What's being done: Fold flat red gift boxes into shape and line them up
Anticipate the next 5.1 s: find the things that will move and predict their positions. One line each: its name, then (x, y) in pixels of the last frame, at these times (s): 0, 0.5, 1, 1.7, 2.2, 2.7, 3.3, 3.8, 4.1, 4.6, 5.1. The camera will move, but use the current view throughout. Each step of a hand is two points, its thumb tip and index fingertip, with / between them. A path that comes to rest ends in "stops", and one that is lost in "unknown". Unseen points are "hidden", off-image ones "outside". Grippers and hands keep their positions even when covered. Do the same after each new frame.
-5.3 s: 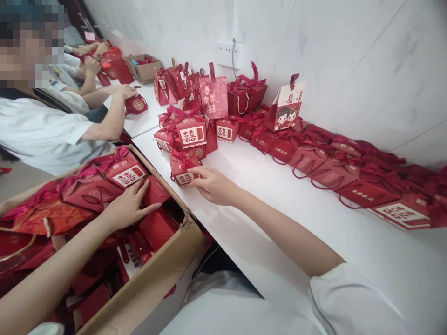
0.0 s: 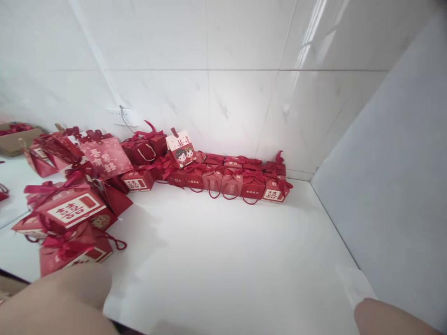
red and cream gift box with cartoon couple: (182, 151) (182, 151) (179, 148) (241, 210) (244, 203) (242, 202) (242, 202) (242, 202) (243, 200) (237, 214) (236, 217)

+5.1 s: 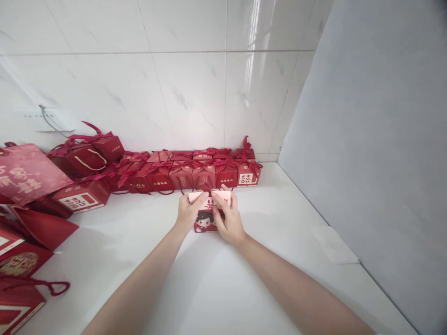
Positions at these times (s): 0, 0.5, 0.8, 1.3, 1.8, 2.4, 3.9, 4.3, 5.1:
red and cream gift box with cartoon couple: (209, 211) (208, 211) (205, 220) (207, 220) (211, 225) (204, 220) (188, 251) (196, 237) (199, 229)
left hand: (207, 194)/(206, 199) (209, 192)/(206, 193) (208, 203)/(210, 198) (207, 202)/(204, 204) (210, 200)/(209, 199) (198, 199)/(186, 210) (191, 213)/(173, 223) (187, 217)/(184, 224) (187, 210)/(180, 215)
right hand: (217, 209)/(212, 193) (218, 194)/(213, 191) (210, 191)/(212, 198) (208, 202)/(212, 198) (209, 188)/(219, 193) (204, 185)/(208, 193) (198, 213)/(199, 215) (212, 211)/(209, 218) (211, 209)/(217, 207)

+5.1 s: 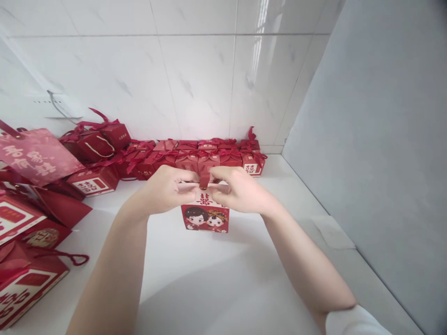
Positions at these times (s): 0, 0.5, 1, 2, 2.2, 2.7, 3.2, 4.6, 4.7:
red and cream gift box with cartoon couple: (206, 209) (220, 204) (212, 212) (215, 219) (213, 213) (220, 207) (220, 207) (226, 192) (226, 193)
left hand: (195, 192)/(188, 197) (208, 190)/(210, 189) (208, 193)/(204, 197) (216, 201)/(206, 204) (214, 197)/(207, 200) (207, 194)/(207, 193) (204, 194)/(207, 190) (212, 196)/(217, 191) (212, 195)/(217, 191)
right hand: (218, 191)/(223, 189) (226, 182)/(221, 185) (218, 192)/(220, 193) (224, 197)/(230, 204) (230, 199)/(233, 202) (235, 191)/(238, 193) (232, 190)/(239, 193) (242, 192)/(237, 197) (242, 193)/(237, 195)

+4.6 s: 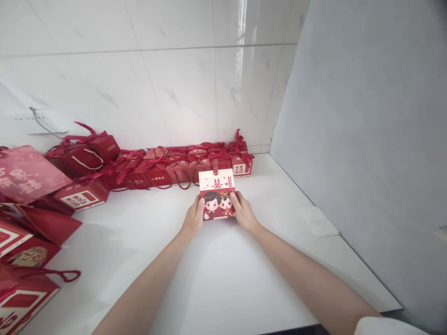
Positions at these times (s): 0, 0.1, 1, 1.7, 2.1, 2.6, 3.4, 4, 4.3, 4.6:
red and cream gift box with cartoon couple: (217, 195) (217, 195) (216, 194) (218, 198) (217, 200) (211, 204) stops
left hand: (204, 199)/(209, 195) (203, 198)/(209, 194) (201, 196)/(203, 193) (211, 208)/(197, 186) (208, 207)/(198, 188) (189, 203)/(199, 194) (190, 203)/(199, 192) (191, 202)/(199, 192) (193, 201)/(198, 190) (201, 204)/(202, 191)
right hand: (232, 193)/(228, 198) (232, 193)/(228, 196) (231, 196)/(233, 182) (228, 201)/(235, 182) (226, 205)/(233, 185) (223, 216)/(224, 192) (223, 217)/(227, 191) (223, 217)/(227, 192) (221, 214)/(228, 190) (214, 217)/(220, 194)

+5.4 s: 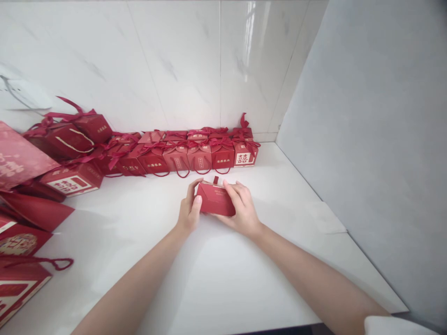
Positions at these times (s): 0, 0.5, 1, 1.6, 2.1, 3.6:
left hand: (199, 195)/(201, 181) (201, 195)/(201, 180) (211, 199)/(201, 178) stops
right hand: (212, 213)/(225, 182) (212, 214)/(219, 187) stops

